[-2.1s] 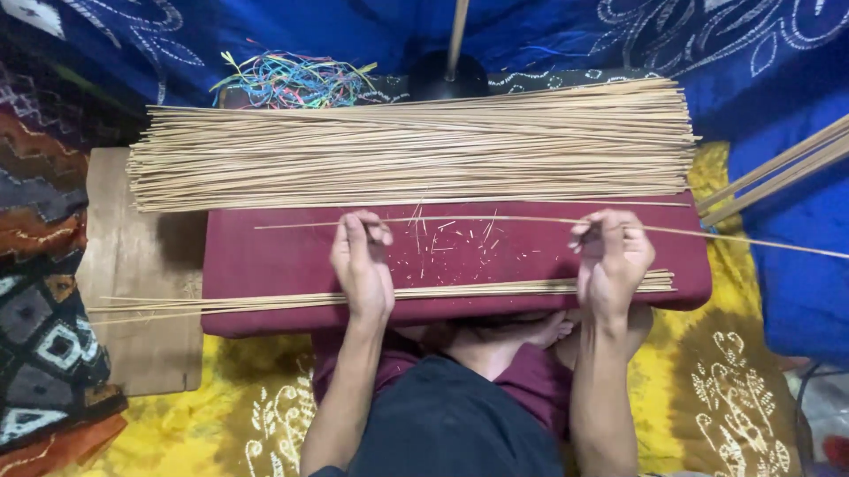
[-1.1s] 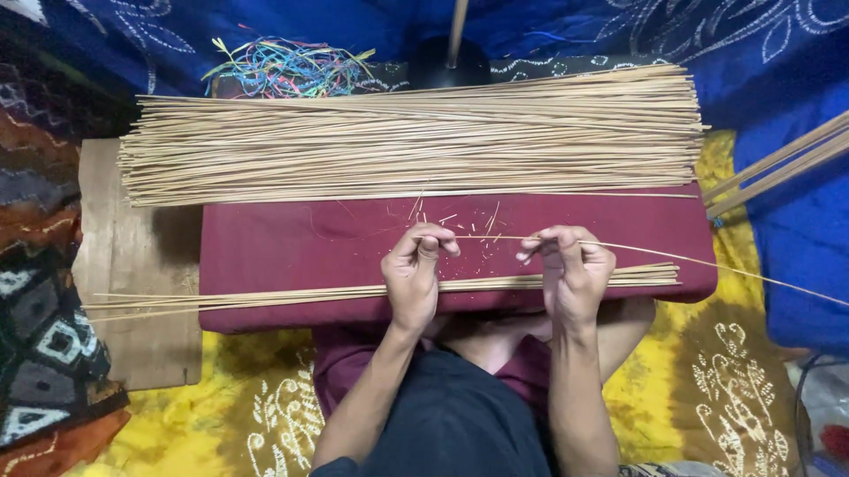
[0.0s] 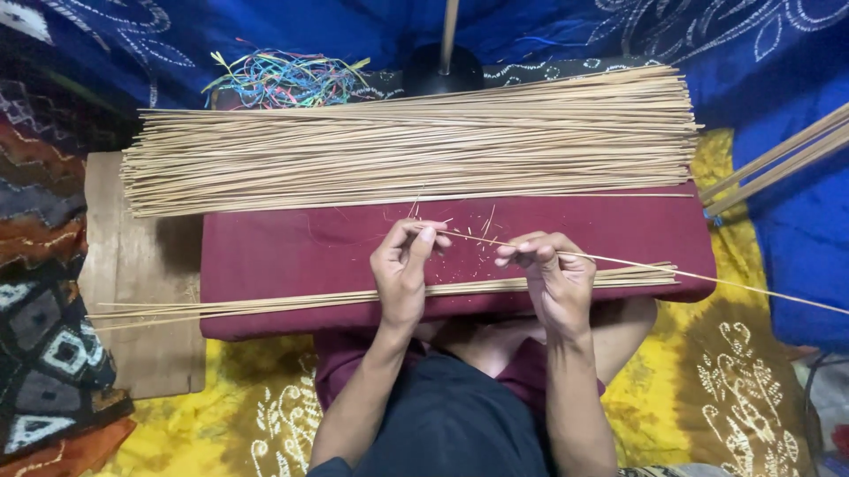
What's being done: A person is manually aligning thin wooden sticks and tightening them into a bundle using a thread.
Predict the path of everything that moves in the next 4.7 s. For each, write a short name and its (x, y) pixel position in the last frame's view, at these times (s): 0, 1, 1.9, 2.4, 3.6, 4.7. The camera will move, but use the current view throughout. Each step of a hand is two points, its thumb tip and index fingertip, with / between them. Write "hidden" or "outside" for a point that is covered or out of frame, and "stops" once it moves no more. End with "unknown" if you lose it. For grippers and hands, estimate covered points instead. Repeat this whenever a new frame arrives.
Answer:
left hand: (431, 227)/(444, 227) (419, 230)/(434, 231) (423, 221)/(439, 246) (449, 228)/(458, 236) (444, 230)/(452, 238) (431, 229)/(444, 253)
right hand: (549, 246)/(524, 248) (564, 232)/(540, 240) (552, 245)/(527, 255) (564, 238)/(540, 245) (559, 235)/(539, 237) (523, 255)/(504, 257)

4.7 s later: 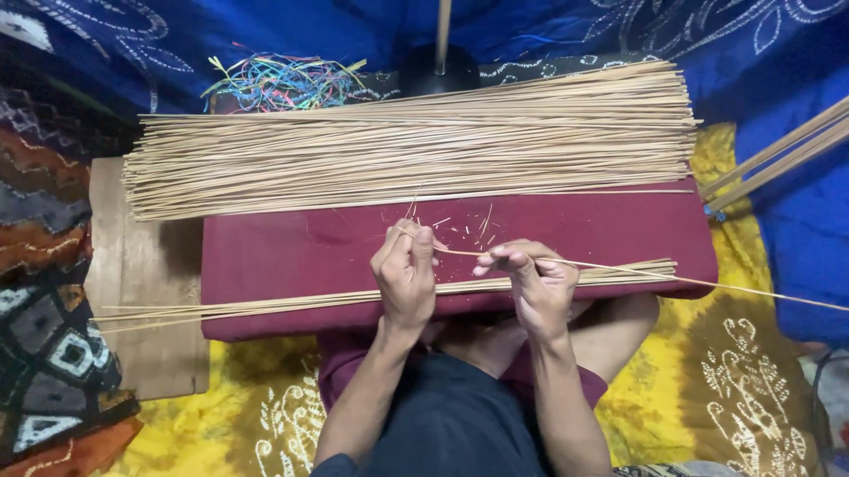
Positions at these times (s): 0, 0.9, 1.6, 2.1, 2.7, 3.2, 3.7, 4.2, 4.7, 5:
long thin wooden stick: (631, 272) (609, 254) (604, 250) (592, 270) (597, 271) (603, 257) (600, 257) (606, 250) stops
left hand: (427, 228)/(440, 252) (418, 229)/(430, 236) (416, 241)/(443, 256) (409, 235)/(443, 254) (453, 243)/(458, 226) (442, 241)/(446, 226) (419, 228)/(432, 234) (322, 277)/(397, 212) (423, 231)/(431, 241) (428, 237)/(438, 246)
right hand: (519, 252)/(500, 255) (540, 241)/(519, 241) (516, 250)/(505, 254) (510, 261)/(495, 259) (532, 251)/(513, 247) (544, 246)/(526, 244) (544, 246)/(527, 246) (560, 241)/(541, 239) stops

